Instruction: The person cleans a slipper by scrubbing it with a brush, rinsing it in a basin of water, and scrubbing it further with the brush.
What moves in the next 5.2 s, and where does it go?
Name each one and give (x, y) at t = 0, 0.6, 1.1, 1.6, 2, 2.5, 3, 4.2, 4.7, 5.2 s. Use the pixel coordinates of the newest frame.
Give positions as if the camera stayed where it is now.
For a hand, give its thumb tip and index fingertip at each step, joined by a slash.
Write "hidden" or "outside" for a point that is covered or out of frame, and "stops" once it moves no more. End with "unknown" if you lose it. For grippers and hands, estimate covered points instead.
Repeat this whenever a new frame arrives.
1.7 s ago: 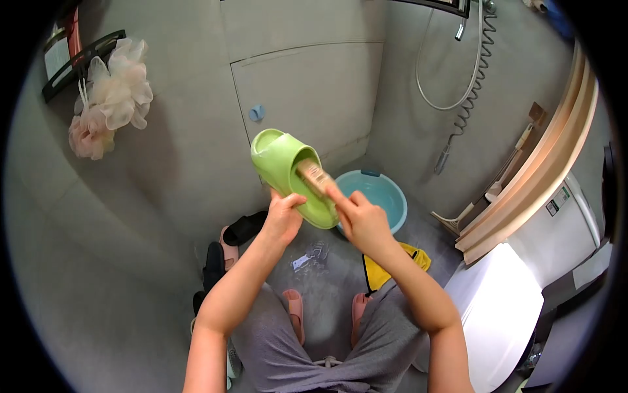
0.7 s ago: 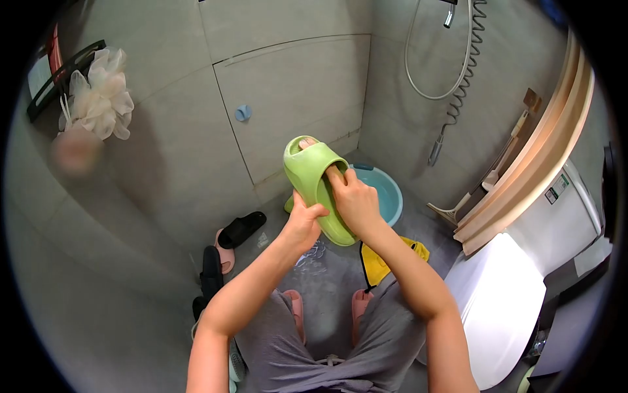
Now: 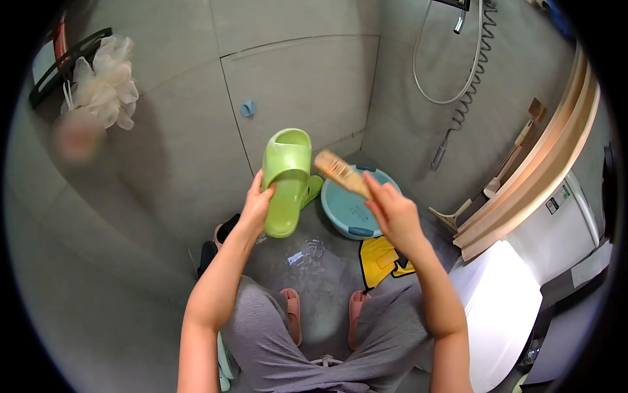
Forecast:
green slipper: (286, 182) (321, 195) (316, 189) (311, 191) (310, 189) (317, 185) (314, 200) (299, 217) stops
wooden scrub brush: (346, 176) (361, 163) (356, 166) (320, 187) (335, 175) (362, 160) (362, 158) (355, 208) (354, 201) (354, 195)
left hand: (274, 182)/(272, 167) (295, 208)/(299, 186) (287, 203)/(294, 182) (283, 204)/(290, 183) (282, 203)/(291, 182) (286, 200)/(291, 176) (294, 201)/(297, 184) (282, 211)/(291, 194) stops
right hand: (366, 203)/(363, 176) (372, 190)/(377, 164) (365, 199)/(372, 169) (341, 218)/(340, 188) (348, 209)/(351, 179) (373, 194)/(380, 163) (379, 187)/(376, 162) (379, 211)/(361, 207) (384, 202)/(364, 198) (386, 201)/(366, 197)

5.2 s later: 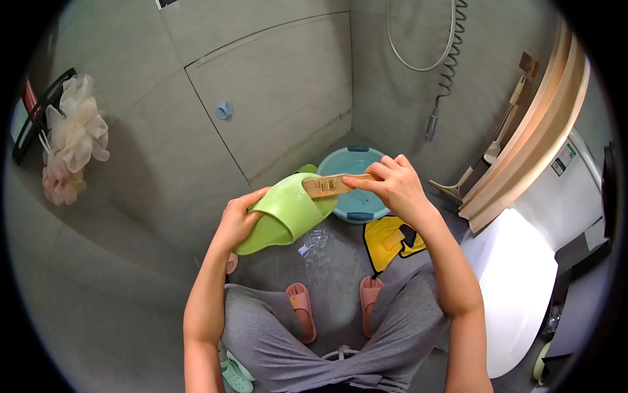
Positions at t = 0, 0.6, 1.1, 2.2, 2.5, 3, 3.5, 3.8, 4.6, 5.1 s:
green slipper: (286, 211) (280, 193) (299, 179) (299, 176) (292, 172) (289, 178) (298, 180) (298, 176) (302, 176) (283, 169)
wooden scrub brush: (334, 185) (348, 152) (310, 159) (308, 172) (300, 171) (304, 162) (307, 165) (310, 161) (308, 169) (298, 169)
left hand: (260, 211)/(270, 189) (260, 202)/(257, 178) (290, 192)/(282, 173) (310, 198)/(296, 169) (301, 194)/(286, 166) (288, 190)/(278, 163) (298, 187)/(281, 163) (298, 188)/(274, 162) (299, 192)/(287, 160) (288, 186)/(270, 156)
right hand: (370, 185)/(347, 184) (371, 180)/(357, 158) (330, 198)/(322, 165) (315, 190)/(311, 165) (312, 189)/(307, 163) (327, 186)/(314, 162) (324, 188)/(313, 163) (325, 185)/(317, 154) (318, 190)/(315, 165) (315, 193)/(313, 169)

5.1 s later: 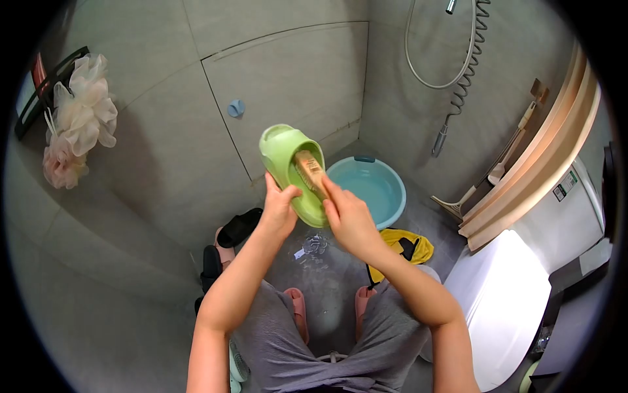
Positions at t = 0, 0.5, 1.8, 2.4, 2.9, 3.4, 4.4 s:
green slipper: (295, 174) (313, 171) (296, 169) (275, 167) (266, 168) (261, 167) (252, 164)
wooden scrub brush: (313, 176) (320, 174) (296, 181) (291, 184) (302, 174) (290, 197) (291, 204)
left hand: (299, 192)/(283, 160) (315, 199)/(303, 160) (289, 187)/(288, 161) (272, 176)/(259, 157) (261, 169)/(253, 157) (257, 169)/(250, 156) (248, 170)/(238, 157)
right hand: (328, 202)/(327, 178) (320, 193)/(318, 174) (316, 219)/(310, 187) (310, 221)/(300, 192) (326, 207)/(314, 178) (320, 232)/(305, 205) (323, 238)/(305, 213)

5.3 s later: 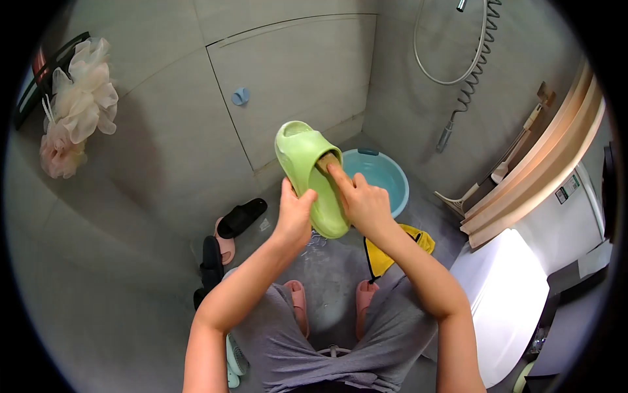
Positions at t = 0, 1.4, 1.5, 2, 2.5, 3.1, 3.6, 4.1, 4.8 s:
green slipper: (312, 178) (319, 174) (310, 171) (314, 156) (272, 154) (305, 179) (308, 177) (285, 152) (314, 183)
wooden scrub brush: (329, 165) (326, 177) (320, 177) (337, 172) (288, 194) (342, 136) (346, 139) (322, 165) (312, 175)
left hand: (316, 193)/(305, 170) (327, 204)/(313, 167) (315, 195)/(304, 160) (296, 164)/(328, 163) (251, 153)/(274, 162) (292, 169)/(307, 184) (294, 164)/(310, 177) (273, 158)/(274, 144) (298, 181)/(290, 162)
right hand: (343, 193)/(331, 165) (330, 194)/(328, 169) (333, 199)/(328, 172) (344, 177)/(333, 160) (328, 222)/(309, 201) (355, 176)/(350, 150) (361, 180)/(357, 154) (341, 202)/(338, 174) (340, 208)/(332, 182)

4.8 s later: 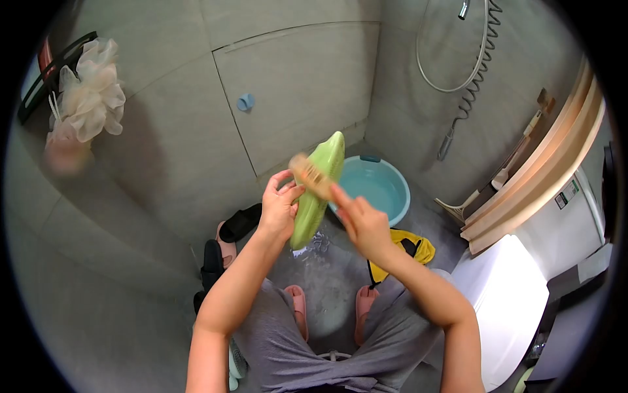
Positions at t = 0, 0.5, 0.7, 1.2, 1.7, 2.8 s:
green slipper: (317, 189) (326, 195) (326, 199) (324, 203) (328, 213) (334, 191)
wooden scrub brush: (315, 180) (321, 167) (319, 166) (298, 176) (314, 165) (333, 165)
left hand: (301, 186)/(294, 168) (309, 177)/(320, 174) (319, 191)/(313, 174) (319, 195)/(307, 180) (323, 198)/(308, 183) (312, 192)/(319, 191)
right hand: (342, 213)/(334, 187) (338, 201)/(335, 171) (342, 195)/(335, 166) (323, 204)/(316, 176) (327, 197)/(321, 169) (344, 190)/(341, 164)

